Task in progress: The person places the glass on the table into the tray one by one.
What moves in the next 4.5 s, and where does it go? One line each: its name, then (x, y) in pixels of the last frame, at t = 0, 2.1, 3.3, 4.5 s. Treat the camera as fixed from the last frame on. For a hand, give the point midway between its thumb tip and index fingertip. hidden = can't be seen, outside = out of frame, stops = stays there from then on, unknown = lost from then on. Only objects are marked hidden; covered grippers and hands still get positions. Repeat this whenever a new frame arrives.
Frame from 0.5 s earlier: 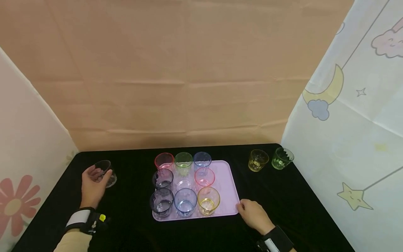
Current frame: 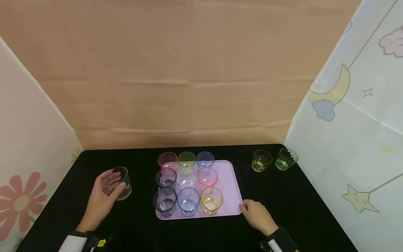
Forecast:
clear glass: (119, 183) (211, 236) (209, 239) (237, 222)
left hand: (117, 177) (211, 231) (165, 251) (157, 217)
right hand: (246, 212) (232, 212) (215, 239) (241, 221)

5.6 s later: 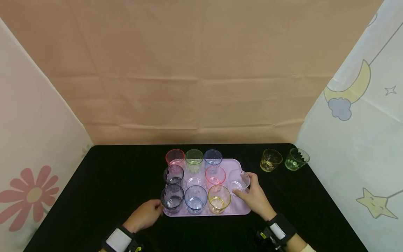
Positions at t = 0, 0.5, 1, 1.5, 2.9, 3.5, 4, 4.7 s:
clear glass: (239, 182) (234, 169) (232, 162) stops
right hand: (243, 184) (240, 172) (238, 165) (237, 164) (245, 170) (278, 171) (281, 162) (280, 156)

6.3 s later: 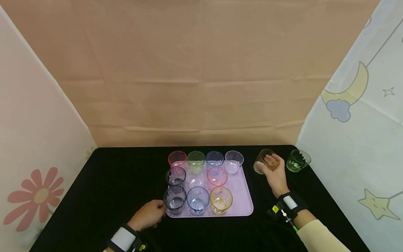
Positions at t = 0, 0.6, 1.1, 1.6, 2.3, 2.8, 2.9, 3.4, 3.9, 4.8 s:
yellow glass: (264, 162) (252, 176) (245, 180) (241, 182) stops
right hand: (271, 159) (254, 174) (246, 180) (242, 183) (240, 182) (240, 183) (240, 183) (240, 183) (240, 183) (267, 174)

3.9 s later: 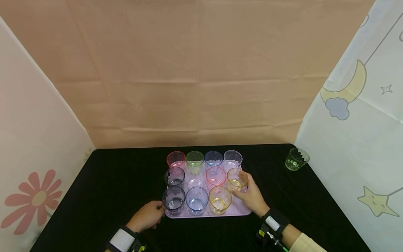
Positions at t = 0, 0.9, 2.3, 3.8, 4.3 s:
green glass: (297, 159) (297, 159) (297, 159) (290, 156) (275, 164)
right hand: (240, 182) (265, 173) (313, 159) (301, 155) (285, 163)

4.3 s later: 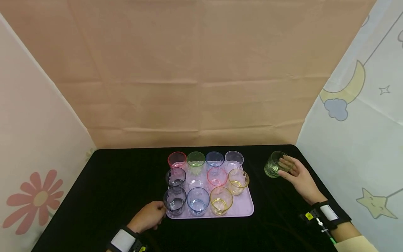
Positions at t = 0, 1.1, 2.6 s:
green glass: (276, 165) (249, 200) hidden
right hand: (287, 164) (256, 202) unknown

